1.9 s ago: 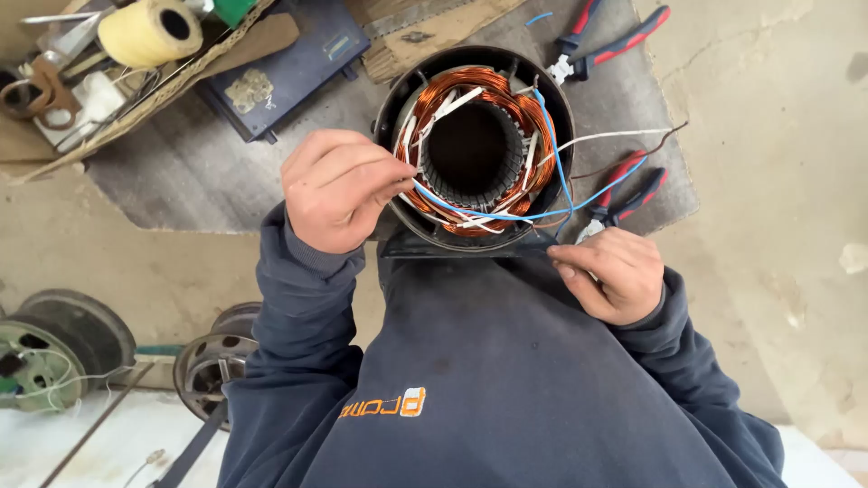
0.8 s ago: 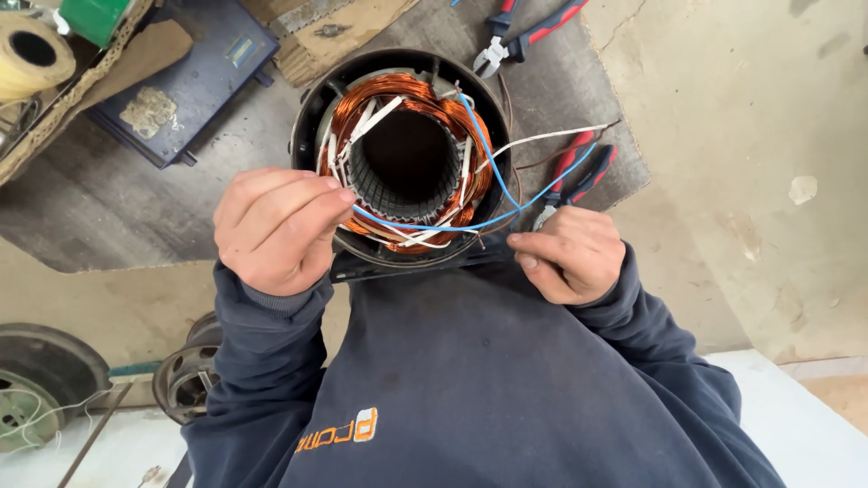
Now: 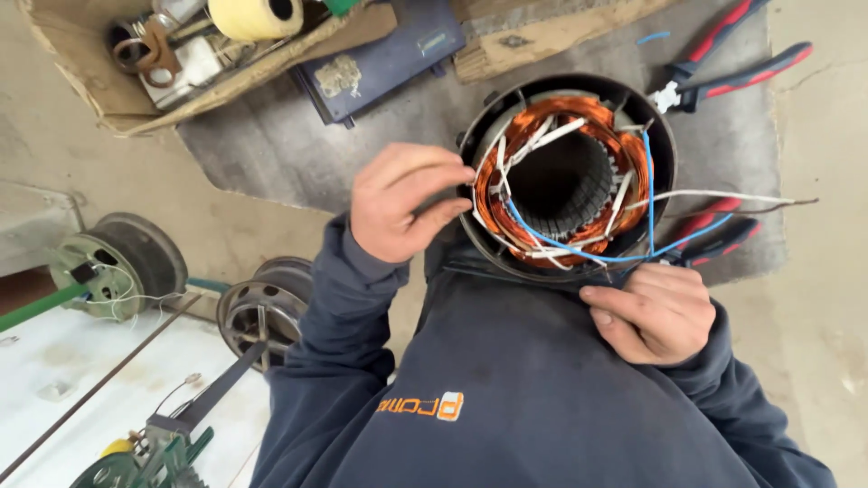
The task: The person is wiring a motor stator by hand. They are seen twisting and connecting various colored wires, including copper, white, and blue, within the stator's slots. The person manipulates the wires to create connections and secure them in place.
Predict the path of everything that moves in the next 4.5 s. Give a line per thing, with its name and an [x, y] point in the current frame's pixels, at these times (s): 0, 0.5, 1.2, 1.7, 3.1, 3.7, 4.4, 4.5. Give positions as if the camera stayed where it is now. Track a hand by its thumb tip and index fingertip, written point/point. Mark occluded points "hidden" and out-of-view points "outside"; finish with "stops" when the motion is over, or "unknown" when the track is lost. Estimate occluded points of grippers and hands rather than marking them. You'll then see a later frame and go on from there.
left hand: [468, 202]/[463, 171] [455, 202]/[457, 187] [463, 192]/[454, 179] [480, 232]/[471, 221] [512, 231]/[510, 219] [514, 236]/[515, 228] [515, 234]/[523, 225] [516, 233]/[523, 222]
right hand: [598, 298]/[588, 288] [582, 303]/[576, 291] [584, 307]/[577, 295] [666, 266]/[673, 258] [584, 236]/[599, 230] [633, 255]/[648, 253] [595, 269]/[598, 265] [590, 266]/[598, 263]

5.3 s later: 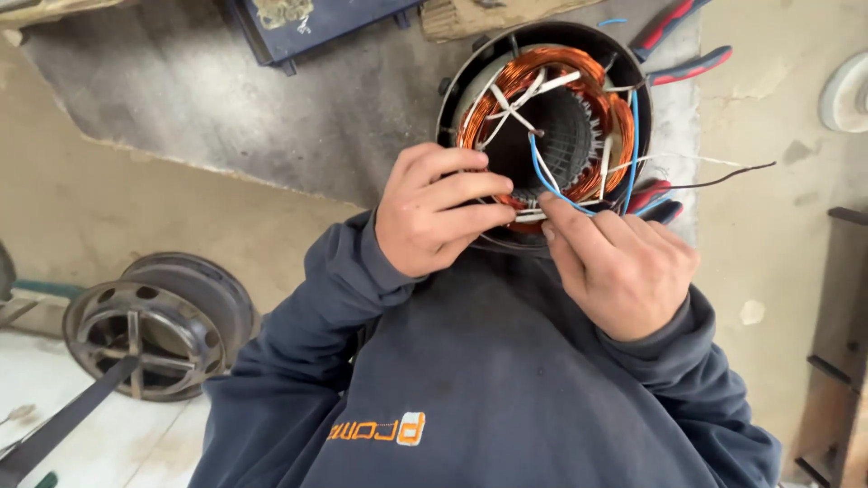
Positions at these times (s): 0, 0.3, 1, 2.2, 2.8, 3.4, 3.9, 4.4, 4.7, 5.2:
left hand: [488, 217]/[505, 208] [507, 218]/[503, 200] [499, 211]/[509, 198] [520, 231]/[519, 219] [520, 232]/[521, 218] [508, 232]/[513, 229] [519, 261]/[533, 247] [506, 245]/[504, 233] [474, 223]/[480, 210] [490, 248]/[484, 234]
right hand: [555, 222]/[550, 196] [545, 216]/[532, 187] [526, 230]/[531, 208] [524, 203]/[533, 191] [518, 218]/[525, 200] [534, 221]/[546, 216] [554, 250]/[559, 236] [537, 242]/[541, 230] [518, 242]/[534, 228] [535, 262]/[548, 251]

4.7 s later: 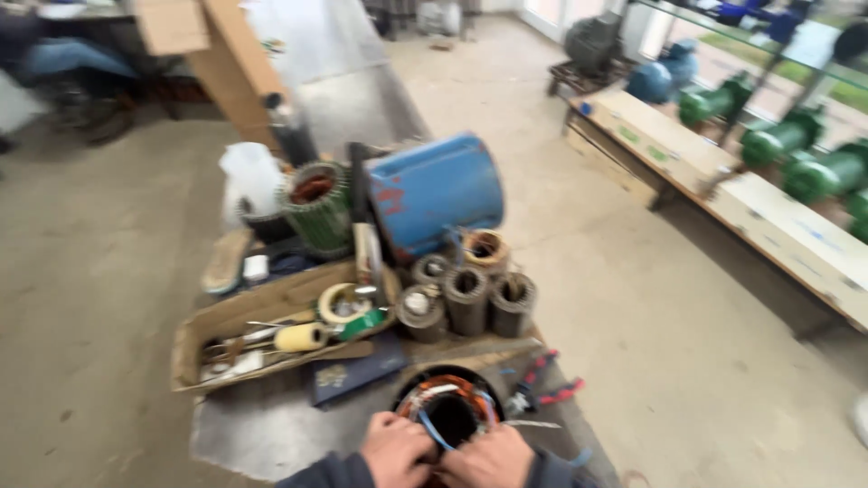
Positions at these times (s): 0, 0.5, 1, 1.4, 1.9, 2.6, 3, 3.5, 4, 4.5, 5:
left hand: [422, 471]/[427, 461] [424, 477]/[421, 468] [426, 472]/[431, 455] [409, 456]/[414, 433] [400, 485]/[409, 467] [404, 479]/[408, 463] [396, 474]/[406, 458] [394, 477]/[401, 459] [393, 475]/[398, 463] [395, 475]/[400, 460] [409, 480]/[406, 463]
right hand: [451, 478]/[465, 469] [453, 481]/[461, 470] [457, 478]/[461, 472] [450, 444]/[447, 437] [442, 486]/[434, 471] [432, 479]/[426, 464] [436, 478]/[430, 465] [432, 482]/[429, 467] stops

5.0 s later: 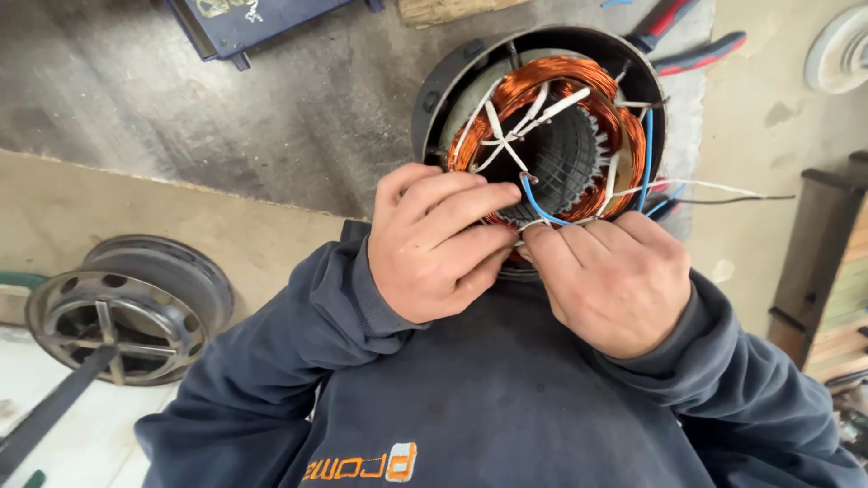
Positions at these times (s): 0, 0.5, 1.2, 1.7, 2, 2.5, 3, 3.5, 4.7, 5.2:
left hand: [501, 245]/[506, 230] [501, 248]/[504, 234] [497, 239]/[510, 217] [502, 244]/[514, 223] [501, 234]/[512, 223] [502, 238]/[513, 227] [517, 240]/[518, 224] [521, 243]/[525, 242] [522, 252]/[521, 247] [510, 251]/[516, 248]
right hand: [535, 244]/[538, 236] [546, 254]/[542, 226] [535, 238]/[536, 230] [563, 240]/[542, 213] [541, 249]/[534, 227] [536, 241]/[529, 222] [562, 270]/[578, 245] [568, 241]/[590, 239] [587, 262]/[591, 243] [583, 258]/[581, 244]

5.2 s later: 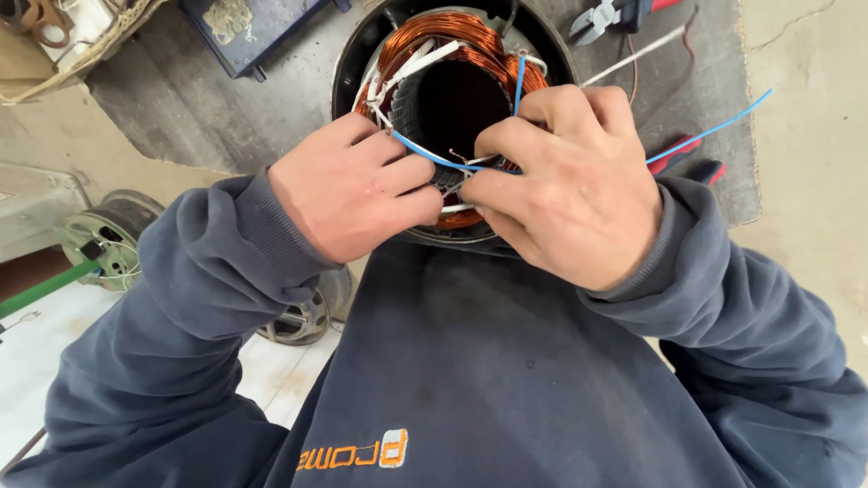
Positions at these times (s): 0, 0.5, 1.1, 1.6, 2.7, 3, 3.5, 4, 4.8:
left hand: [409, 204]/[413, 199] [411, 204]/[414, 199] [415, 212]/[424, 200] [374, 222]/[387, 204] [335, 212]/[337, 193] [333, 210]/[331, 188] [351, 196]/[353, 173] [379, 206]/[384, 184] [374, 206]/[401, 177]
right hand: [494, 206]/[479, 188] [472, 205]/[468, 185] [483, 210]/[469, 205] [467, 209]/[459, 202] [456, 207]/[456, 195] [439, 206]/[448, 196] [453, 207]/[460, 182] [416, 209]/[421, 182] [469, 215]/[462, 184]

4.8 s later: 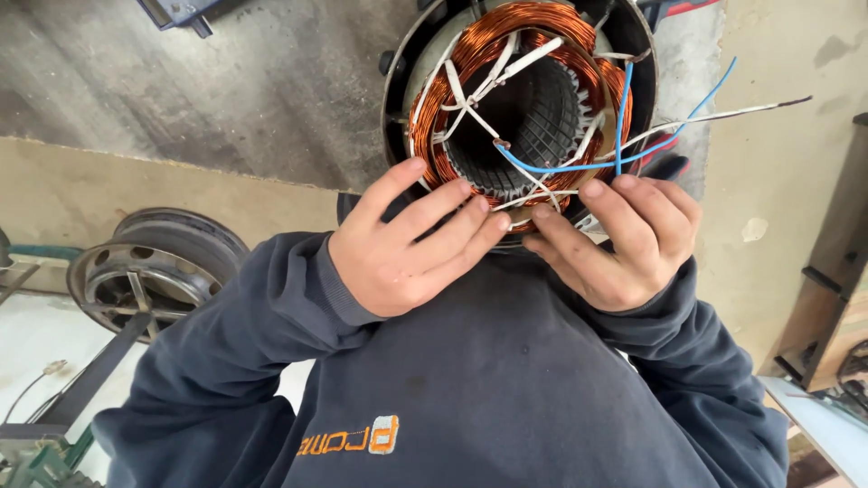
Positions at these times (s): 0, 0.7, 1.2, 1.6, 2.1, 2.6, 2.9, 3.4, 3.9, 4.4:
motor stator with copper windings and lead wires in black housing: [518, 111] [518, 111] [518, 111] [518, 111] [518, 111] [508, 135] [504, 126] [512, 105] [520, 112] [529, 128]
left hand: [461, 239]/[500, 212] [470, 235]/[494, 220] [460, 235]/[493, 209] [451, 236]/[493, 212] [371, 198]/[364, 169] [428, 17]/outside [387, 61]/outside [399, 253]/[360, 107] [440, 217]/[450, 201] [464, 247]/[494, 246]
right hand: [534, 238]/[541, 212] [511, 234]/[517, 219] [514, 230]/[518, 211] [511, 254]/[513, 223] [522, 260]/[522, 243] [505, 288]/[524, 272] [533, 280]/[578, 243] [703, 107]/outside [532, 246]/[546, 234] [544, 246]/[533, 240]

